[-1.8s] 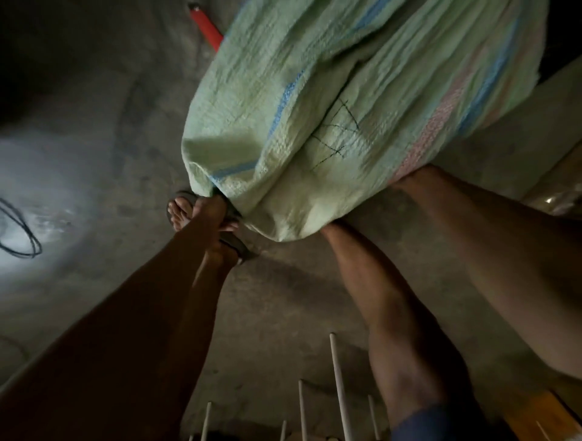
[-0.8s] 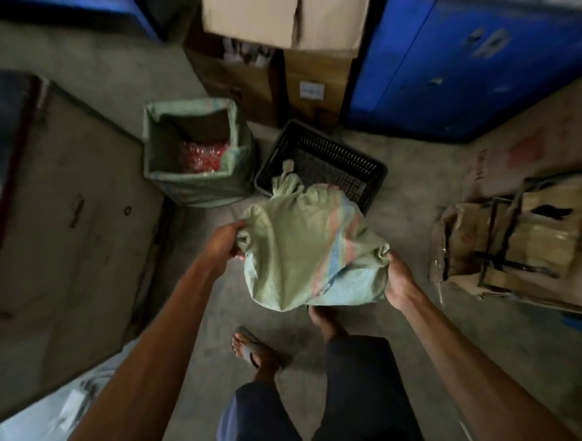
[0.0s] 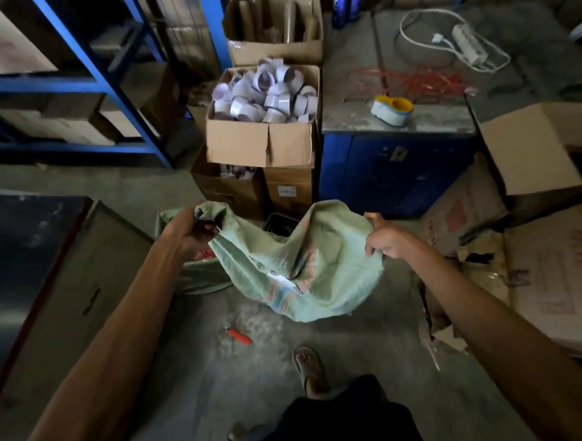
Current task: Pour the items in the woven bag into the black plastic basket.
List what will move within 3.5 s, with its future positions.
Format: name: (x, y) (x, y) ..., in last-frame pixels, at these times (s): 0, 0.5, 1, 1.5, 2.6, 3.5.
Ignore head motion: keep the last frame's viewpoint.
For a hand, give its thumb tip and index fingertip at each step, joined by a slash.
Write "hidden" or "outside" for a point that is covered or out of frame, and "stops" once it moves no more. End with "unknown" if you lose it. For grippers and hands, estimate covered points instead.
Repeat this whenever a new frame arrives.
green striped woven bag: (296, 262) (291, 227) (289, 199) (287, 199) (319, 219) (336, 214)
left hand: (206, 210)/(213, 207) (182, 152)/(187, 176) (164, 145)/(179, 133) (162, 146)/(173, 134) (240, 143)/(236, 171) (321, 178)/(319, 146)
right hand: (367, 256)/(365, 216) (392, 165)/(373, 159) (418, 111)/(404, 97) (425, 104)/(415, 88) (344, 130)/(339, 119) (330, 102)/(340, 55)

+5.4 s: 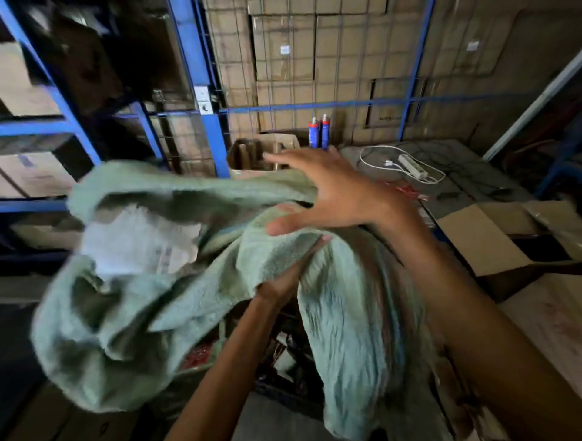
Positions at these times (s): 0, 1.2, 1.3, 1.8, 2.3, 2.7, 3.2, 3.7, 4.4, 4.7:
green striped woven bag: (232, 268) (298, 250) (288, 252) (284, 269) (249, 303) (197, 315) (87, 363) (35, 418) (153, 328) (172, 332)
left hand: (308, 246)/(309, 250) (247, 307)/(188, 207) (267, 297)/(211, 216) (253, 243)/(254, 227) (191, 272)/(208, 272) (155, 285)/(153, 276) outside/(45, 404) (35, 414)/(64, 402) (157, 327)/(162, 342) (166, 323)/(171, 347)
right hand: (270, 230)/(266, 153) (346, 156)/(333, 150) (343, 168)/(323, 184) (336, 175)/(326, 170) (247, 364)/(260, 276) (232, 321)/(248, 270) (147, 371)/(160, 345) (62, 433)/(89, 381) (164, 322)/(168, 318) (182, 326)/(186, 325)

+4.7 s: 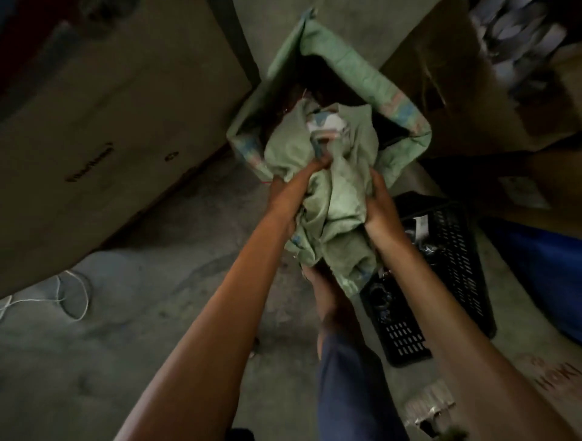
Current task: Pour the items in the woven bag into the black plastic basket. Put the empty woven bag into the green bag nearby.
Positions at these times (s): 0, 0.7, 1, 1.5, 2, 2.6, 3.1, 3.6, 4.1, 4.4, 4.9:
green striped woven bag: (327, 186) (319, 143) (297, 155) (297, 155) (297, 155) (297, 155) (297, 155) (297, 155) hidden hidden hidden
red utility knife: (267, 259) (267, 259) (267, 259) (267, 259) (266, 255) (254, 264) (145, 326) outside outside outside outside
left hand: (331, 151)/(302, 164) (330, 142)/(291, 140) (306, 158)/(288, 147) (227, 285)/(215, 268) (235, 286)/(217, 271) (222, 291)/(200, 275) (105, 396)/(51, 366) outside outside outside outside
right hand: (352, 181)/(355, 163) (329, 166)/(343, 149) (329, 197)/(336, 173) (259, 285)/(266, 270) (255, 267)/(270, 257) (245, 275)/(254, 261) (144, 371)/(153, 339) outside outside outside outside

